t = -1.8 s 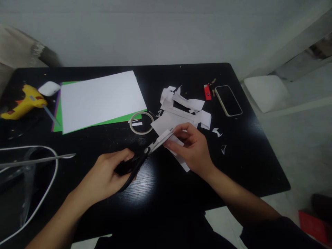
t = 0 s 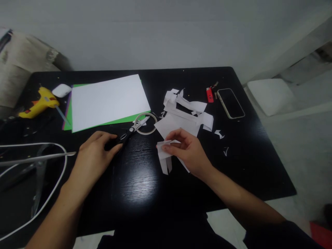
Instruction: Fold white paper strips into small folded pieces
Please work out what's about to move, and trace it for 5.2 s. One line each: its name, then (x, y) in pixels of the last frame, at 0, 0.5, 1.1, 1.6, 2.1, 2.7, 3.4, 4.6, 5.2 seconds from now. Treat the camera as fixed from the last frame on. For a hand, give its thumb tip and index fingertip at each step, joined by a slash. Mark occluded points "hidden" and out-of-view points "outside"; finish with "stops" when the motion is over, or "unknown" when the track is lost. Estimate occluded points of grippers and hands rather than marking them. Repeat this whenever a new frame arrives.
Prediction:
white paper strip: (164, 151) (161, 157) (154, 158) (155, 152) (158, 149) (158, 152) (154, 152) (155, 150) (156, 146)
left hand: (121, 142)/(118, 138) (156, 162)/(159, 153) (149, 150)/(147, 151) (143, 149)/(147, 147) (151, 154)/(155, 147) (150, 156)/(156, 150) (147, 154)/(148, 144) (155, 156)/(153, 148) (157, 163)/(160, 150)
right hand: (162, 148)/(168, 140) (159, 161)/(168, 149) (157, 161)/(163, 160) (152, 165)/(163, 158) (159, 154)/(164, 150) (159, 155)/(158, 150) (156, 162)/(155, 145) (159, 158)/(158, 153) (162, 153)/(160, 150)

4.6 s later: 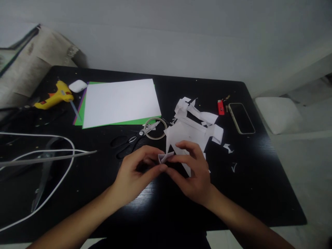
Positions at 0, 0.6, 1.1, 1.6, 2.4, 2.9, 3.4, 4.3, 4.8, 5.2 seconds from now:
left hand: (165, 164)/(164, 155) (167, 171)/(172, 159) (166, 168)/(169, 158) (168, 170)/(169, 159) (165, 165)/(166, 157) (167, 166)/(167, 158) (167, 166)/(170, 160) (163, 162)/(166, 158) stops

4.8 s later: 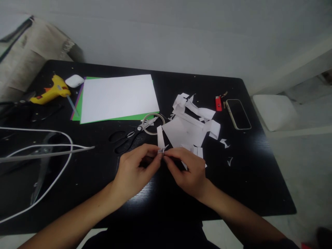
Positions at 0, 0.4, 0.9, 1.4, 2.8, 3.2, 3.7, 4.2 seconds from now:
right hand: (168, 156)/(163, 156) (166, 158)/(162, 151) stops

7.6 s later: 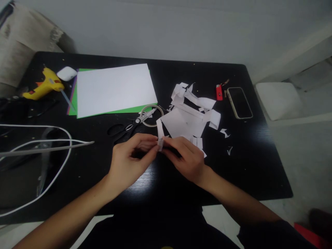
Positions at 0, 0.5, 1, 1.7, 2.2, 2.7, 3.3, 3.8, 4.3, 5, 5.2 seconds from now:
left hand: (158, 146)/(158, 141) (159, 147)/(158, 143) (159, 147)/(158, 146) (157, 149)/(160, 148) (156, 149)/(160, 147) (157, 148)/(164, 147) (160, 147)/(157, 146) (157, 146)/(156, 146) (158, 149)/(158, 149) stops

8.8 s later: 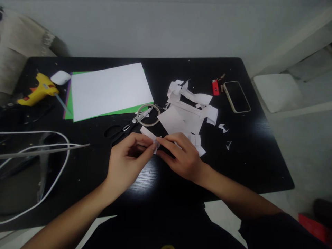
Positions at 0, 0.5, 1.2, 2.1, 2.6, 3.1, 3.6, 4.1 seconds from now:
right hand: (159, 150)/(157, 140) (159, 150)/(155, 141) (158, 154)/(154, 150) (162, 149)/(158, 143) (162, 150)/(159, 146) (163, 149)/(158, 146) (161, 151)/(155, 142) (159, 153)/(157, 145)

